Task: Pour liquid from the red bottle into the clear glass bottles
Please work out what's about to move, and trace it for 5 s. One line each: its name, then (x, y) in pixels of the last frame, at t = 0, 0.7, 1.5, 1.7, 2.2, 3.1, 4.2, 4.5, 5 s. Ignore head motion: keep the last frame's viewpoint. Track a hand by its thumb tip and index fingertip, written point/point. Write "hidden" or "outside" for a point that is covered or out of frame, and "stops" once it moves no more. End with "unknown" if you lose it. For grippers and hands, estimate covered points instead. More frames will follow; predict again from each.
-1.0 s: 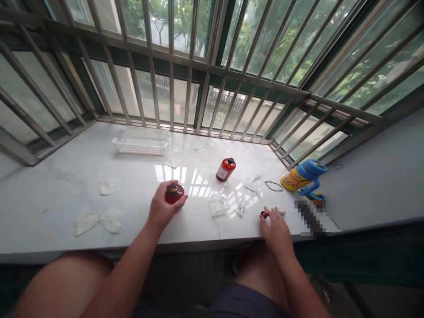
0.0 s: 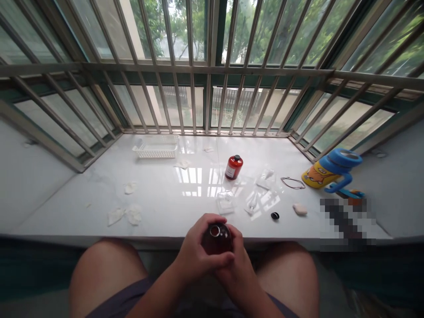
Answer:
red bottle with white label: (217, 239) (255, 228) (240, 219) (242, 219) (245, 214) (243, 212) stops
clear square glass bottle: (225, 204) (226, 201) (211, 228) stops
left hand: (235, 259)/(225, 224) (231, 211)/(224, 194) (220, 244)/(211, 214) stops
right hand: (211, 259)/(225, 225) (245, 232)/(259, 214) (245, 220)/(241, 204) (246, 219)/(241, 203) (246, 217)/(238, 202) (245, 215)/(234, 201) stops

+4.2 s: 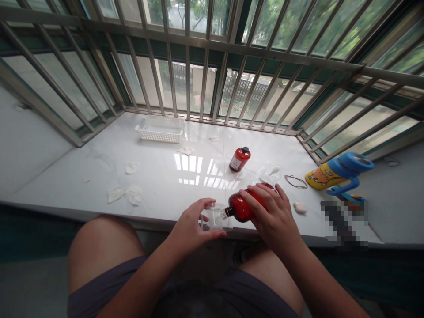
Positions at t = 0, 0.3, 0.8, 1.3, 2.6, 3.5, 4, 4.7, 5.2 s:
red bottle with white label: (250, 203) (250, 203) (250, 202) (252, 201) (256, 198) stops

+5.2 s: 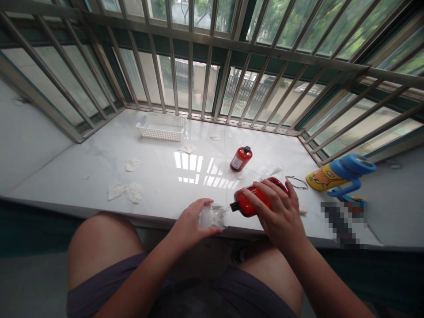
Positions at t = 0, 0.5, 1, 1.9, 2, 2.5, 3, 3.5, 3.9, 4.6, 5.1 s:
red bottle with white label: (258, 198) (258, 197) (257, 197) (256, 197) (256, 197) (254, 197) (253, 197) (251, 197) (250, 198) (242, 204) (227, 204)
clear square glass bottle: (213, 216) (213, 216) (213, 216) (213, 216) (213, 216) (212, 216) (211, 217) (211, 217) (211, 217) (210, 217) (198, 199)
left hand: (220, 231)/(214, 204) (219, 231)/(213, 204) (219, 231)/(214, 204) (220, 231)/(214, 204) (220, 231)/(214, 204) (219, 231)/(214, 204) (219, 230)/(214, 204) (218, 230)/(213, 204) (218, 230)/(213, 204) (218, 230)/(212, 205) (202, 207)/(194, 189)
right hand: (258, 202)/(244, 192) (257, 202)/(244, 192) (256, 202)/(242, 192) (255, 202)/(240, 193) (255, 203)/(239, 193) (253, 203)/(237, 195) (252, 204)/(235, 195) (251, 203)/(234, 196) (248, 204)/(232, 197) (245, 208)/(228, 198) (221, 213)/(233, 190)

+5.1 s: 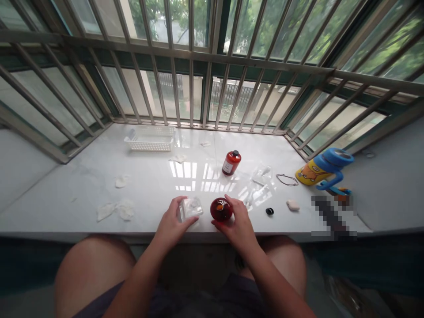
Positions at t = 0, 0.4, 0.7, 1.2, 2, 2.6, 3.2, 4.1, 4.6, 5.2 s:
red bottle with white label: (221, 210) (218, 204) (218, 205) (218, 203) (225, 204) (226, 203) (227, 204) (274, 198) (283, 200) (281, 200)
black screw cap: (270, 211) (270, 211) (270, 211) (272, 211) (228, 196) (229, 197) (228, 198) (288, 194) (295, 193) (293, 191)
clear square glass bottle: (190, 209) (190, 202) (192, 206) (192, 206) (192, 206) (192, 206) (192, 206) (192, 206) (192, 206) (186, 200)
left hand: (196, 217)/(187, 199) (189, 210)/(179, 193) (189, 209)/(172, 186) (233, 217)/(219, 184) (233, 208)/(230, 190) (237, 209)/(230, 190) (235, 210)/(230, 191) (217, 213)/(208, 188) (206, 206)/(202, 190) (193, 203)/(186, 188)
right hand: (216, 220)/(226, 196) (217, 216)/(233, 191) (268, 209)/(271, 198) (268, 210)/(268, 207) (229, 201)/(228, 198) (236, 206)/(242, 198) (228, 205)/(234, 194) (281, 195)/(293, 190) (290, 193)/(298, 190) (255, 207)/(242, 198)

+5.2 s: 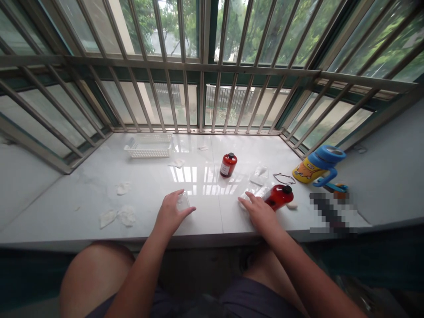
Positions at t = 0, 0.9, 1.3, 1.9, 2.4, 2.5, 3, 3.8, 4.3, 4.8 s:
clear square glass bottle: (184, 203) (204, 211) (205, 212) (205, 210) (205, 210) (206, 210) (205, 211) (212, 207) (236, 194) (234, 199)
white pump top: (244, 202) (206, 203) (205, 207) (206, 205) (206, 207) (206, 207) (205, 205) (211, 203) (236, 190) (236, 193)
left hand: (192, 206)/(185, 192) (211, 217)/(207, 197) (214, 217)/(205, 194) (213, 217)/(205, 195) (213, 217)/(205, 195) (213, 217)/(205, 195) (214, 217)/(205, 201) (221, 215)/(212, 199) (245, 198)/(234, 180) (244, 158)/(240, 152)
right hand: (253, 208)/(240, 199) (206, 209)/(204, 206) (208, 217)/(214, 200) (206, 221)/(215, 202) (207, 221)/(215, 205) (208, 220)/(217, 206) (207, 221)/(216, 204) (257, 201)/(260, 192) (272, 194)/(270, 186) (272, 194)/(269, 186)

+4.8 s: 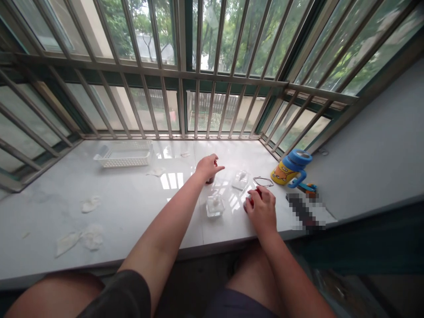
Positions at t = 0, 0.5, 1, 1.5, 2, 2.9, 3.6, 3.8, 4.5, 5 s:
red bottle with white label: (249, 203) (249, 203) (249, 203) (249, 203) (249, 203) (232, 186) (233, 180) stops
clear square glass bottle: (215, 207) (215, 207) (215, 207) (213, 209) (207, 186) (207, 182) stops
white pump top: (215, 200) (215, 200) (215, 200) (213, 203) (208, 180) (208, 176) stops
red bottle with white label: (210, 176) (173, 191) (128, 201) (129, 201) (129, 201) (129, 201) (129, 201) (129, 201) (129, 201) (154, 198)
clear square glass bottle with pump: (240, 181) (240, 181) (228, 181) (175, 197) (175, 197) (175, 197) (173, 198) (166, 212) (214, 204) (210, 204)
left hand: (224, 165)/(219, 160) (178, 179)/(177, 179) (129, 187)/(127, 187) (129, 186)/(127, 187) (128, 186)/(127, 187) (128, 186)/(128, 187) (128, 185)/(126, 186) (128, 184)/(126, 186) (129, 186)/(127, 187) (156, 191)/(154, 192)
right hand: (250, 201)/(247, 193) (238, 186)/(239, 176) (223, 178)/(227, 172) (212, 219)/(203, 195) (213, 189)/(204, 176) (237, 182)/(230, 171) (164, 198)/(169, 189) (163, 209)/(165, 202) (211, 195)/(219, 194) (207, 196)/(217, 197)

